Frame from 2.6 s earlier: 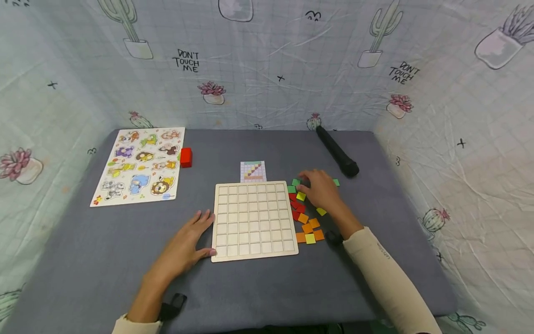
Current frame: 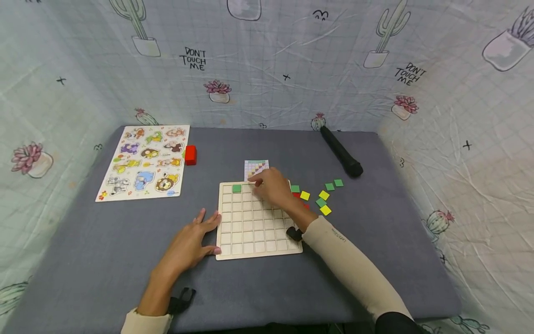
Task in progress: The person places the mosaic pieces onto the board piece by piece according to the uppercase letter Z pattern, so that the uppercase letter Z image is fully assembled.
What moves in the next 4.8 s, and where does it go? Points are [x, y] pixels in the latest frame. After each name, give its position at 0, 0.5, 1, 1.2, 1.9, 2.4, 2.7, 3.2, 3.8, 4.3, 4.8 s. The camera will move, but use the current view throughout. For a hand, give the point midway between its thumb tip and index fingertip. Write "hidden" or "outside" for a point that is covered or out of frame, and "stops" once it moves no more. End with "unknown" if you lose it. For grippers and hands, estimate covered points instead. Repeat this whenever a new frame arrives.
green square tile: [295, 188] [295, 188] [296, 189] [296, 188] [273, 185] [253, 186] [250, 187] [246, 190] stops
right hand: [249, 185] [294, 186] [297, 189] [298, 189] [273, 183] [253, 184] [249, 183] [246, 187] [237, 189] [241, 190] [281, 186]

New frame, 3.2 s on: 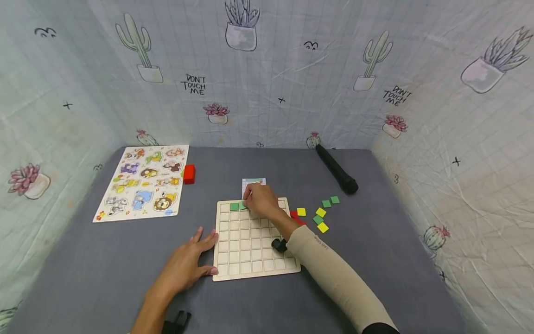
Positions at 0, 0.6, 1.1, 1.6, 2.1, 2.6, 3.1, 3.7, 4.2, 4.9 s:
green square tile: [326, 203] [326, 203] [326, 203] [326, 203] [325, 204] [324, 206] [304, 198] [265, 200] [252, 205] [254, 207]
right hand: [243, 203] [234, 205] [238, 206] [278, 202] [317, 199] [322, 205] [301, 196] [263, 200] [252, 203] [257, 209]

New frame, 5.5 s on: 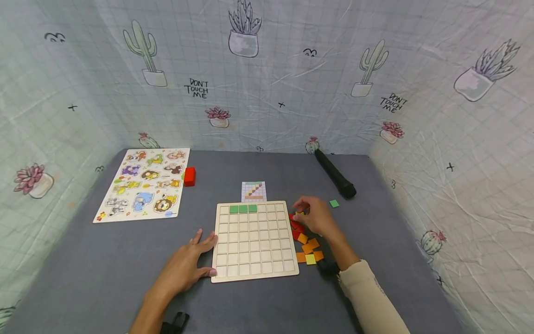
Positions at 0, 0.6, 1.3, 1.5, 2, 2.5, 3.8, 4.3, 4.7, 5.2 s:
green square tile: [315, 223] [315, 224] [301, 216] [292, 214] [269, 209] [262, 208] stops
green square tile: [334, 203] [334, 203] [334, 203] [334, 203] [334, 203] [334, 203] hidden [334, 204] [327, 208] [306, 203]
right hand: [292, 214] [312, 225] [299, 212] [290, 212] [267, 208] [260, 207] [317, 201] [333, 204] [327, 207] [306, 201]

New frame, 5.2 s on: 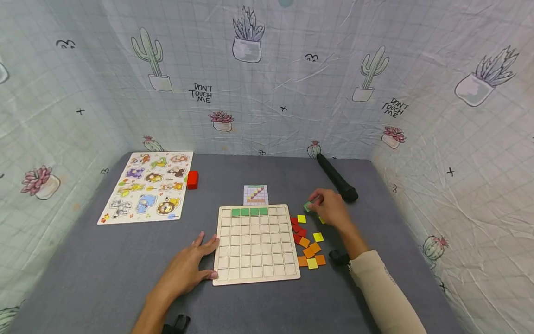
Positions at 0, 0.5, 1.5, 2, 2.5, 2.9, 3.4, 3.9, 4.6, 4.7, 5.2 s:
green square tile: [308, 206] [281, 209] [273, 211] stops
red quarter-circle tile: [294, 221] [294, 221] [294, 221] [294, 221] [294, 220] [287, 216] [280, 214] [279, 212] [272, 218] stops
right hand: [308, 204] [281, 208] [281, 207] [292, 219] [293, 222] [285, 217] [277, 213] [276, 211] [269, 217] stops

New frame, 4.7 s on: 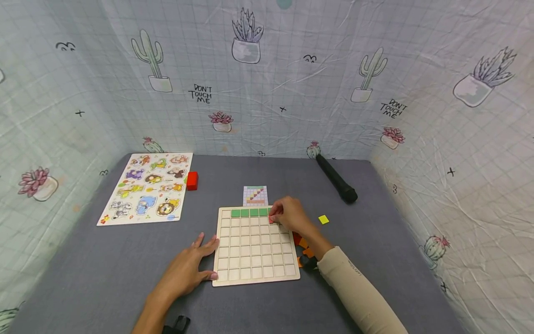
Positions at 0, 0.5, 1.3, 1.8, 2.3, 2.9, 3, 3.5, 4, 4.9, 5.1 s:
yellow square tile: hidden hidden [304, 225] [304, 225] [304, 226] [285, 219] [280, 219] [266, 220] stops
right hand: [269, 218] [270, 220] [286, 214] [302, 224] [303, 225] [285, 218] [280, 218] [266, 220] [263, 220] [292, 229] [293, 230]

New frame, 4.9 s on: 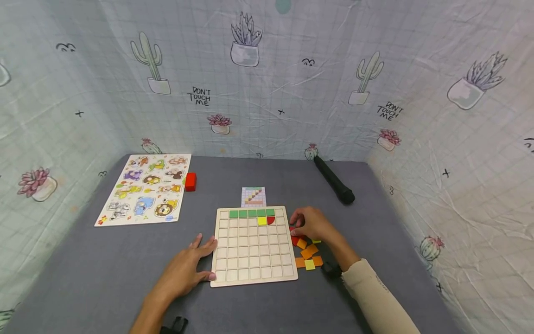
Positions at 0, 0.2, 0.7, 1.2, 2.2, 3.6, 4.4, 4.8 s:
red quarter-circle tile: [294, 231] [294, 231] [280, 229] [262, 229] stops
yellow square tile: [321, 220] [321, 220] [321, 220] [321, 220] hidden [283, 226] [252, 231] [253, 230]
right hand: [290, 230] [291, 231] [278, 228] [262, 229] [298, 220] [282, 224] [252, 231] [266, 225]

